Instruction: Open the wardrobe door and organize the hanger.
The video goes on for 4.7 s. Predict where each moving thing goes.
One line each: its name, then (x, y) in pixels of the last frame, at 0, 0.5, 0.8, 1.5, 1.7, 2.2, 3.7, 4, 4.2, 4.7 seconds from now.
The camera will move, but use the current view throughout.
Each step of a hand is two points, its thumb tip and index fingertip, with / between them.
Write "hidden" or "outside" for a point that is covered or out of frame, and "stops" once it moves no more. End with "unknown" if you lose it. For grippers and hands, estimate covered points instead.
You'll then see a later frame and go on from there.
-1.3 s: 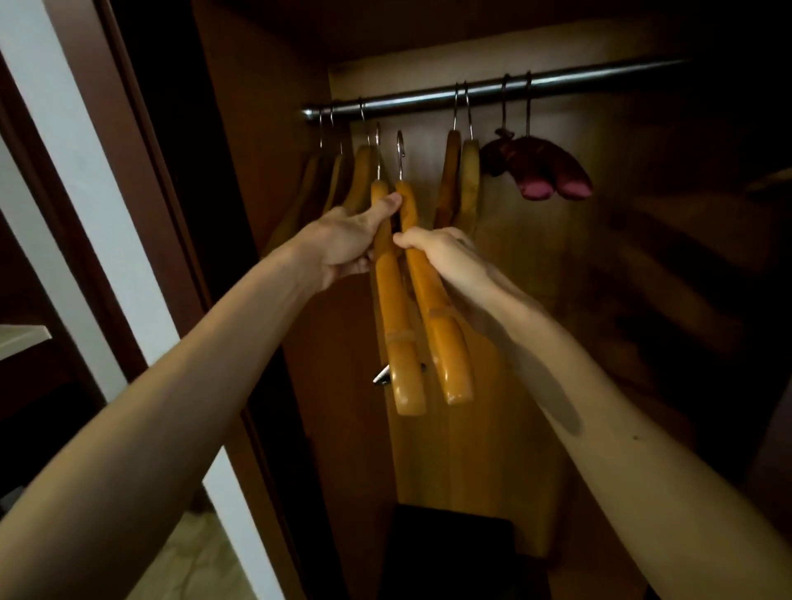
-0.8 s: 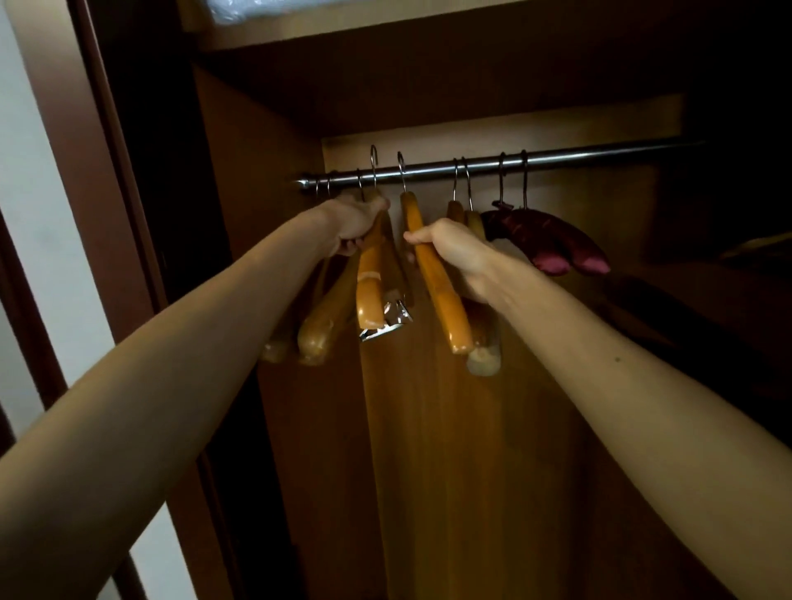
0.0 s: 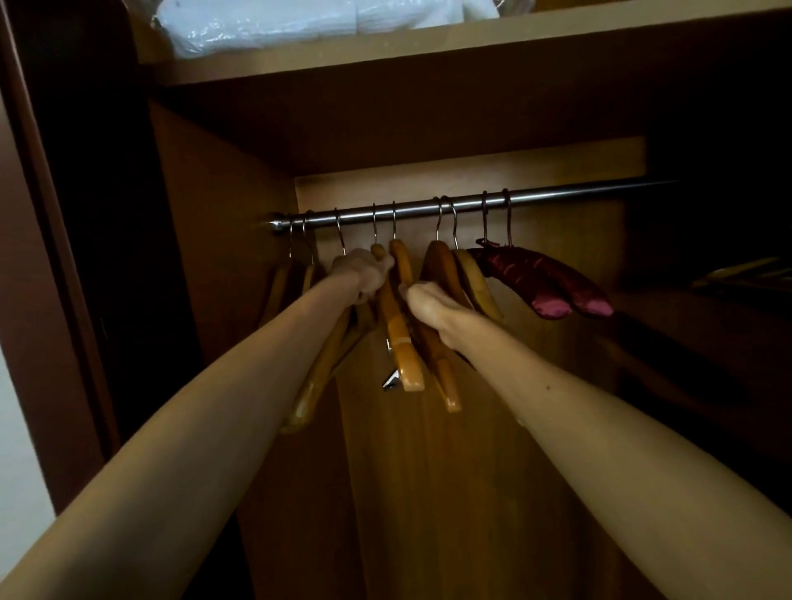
orange wooden hanger: (421, 327) (414, 304) (422, 333) (422, 333) (422, 333) (422, 333) hidden hidden hidden hidden
dark red sliding wardrobe door: hidden hidden hidden outside outside outside (699, 594) outside (650, 597) outside
left hand: (389, 257)/(383, 277) (396, 299)/(383, 304) (408, 344)/(388, 374) outside outside outside outside outside outside outside
right hand: (405, 282)/(395, 297) (406, 335)/(416, 332) (441, 425)/(449, 389) outside outside outside outside outside outside outside

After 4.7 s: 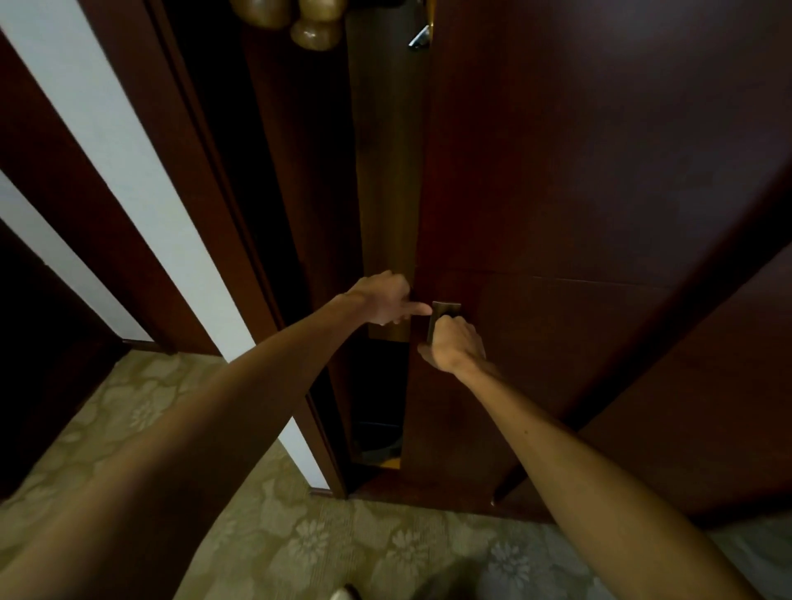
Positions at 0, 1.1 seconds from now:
dark red sliding wardrobe door: (569, 247) (468, 262)
left hand: (429, 308)/(400, 317) (321, 304)/(321, 307)
right hand: (424, 346)/(435, 346) (320, 339)/(333, 344)

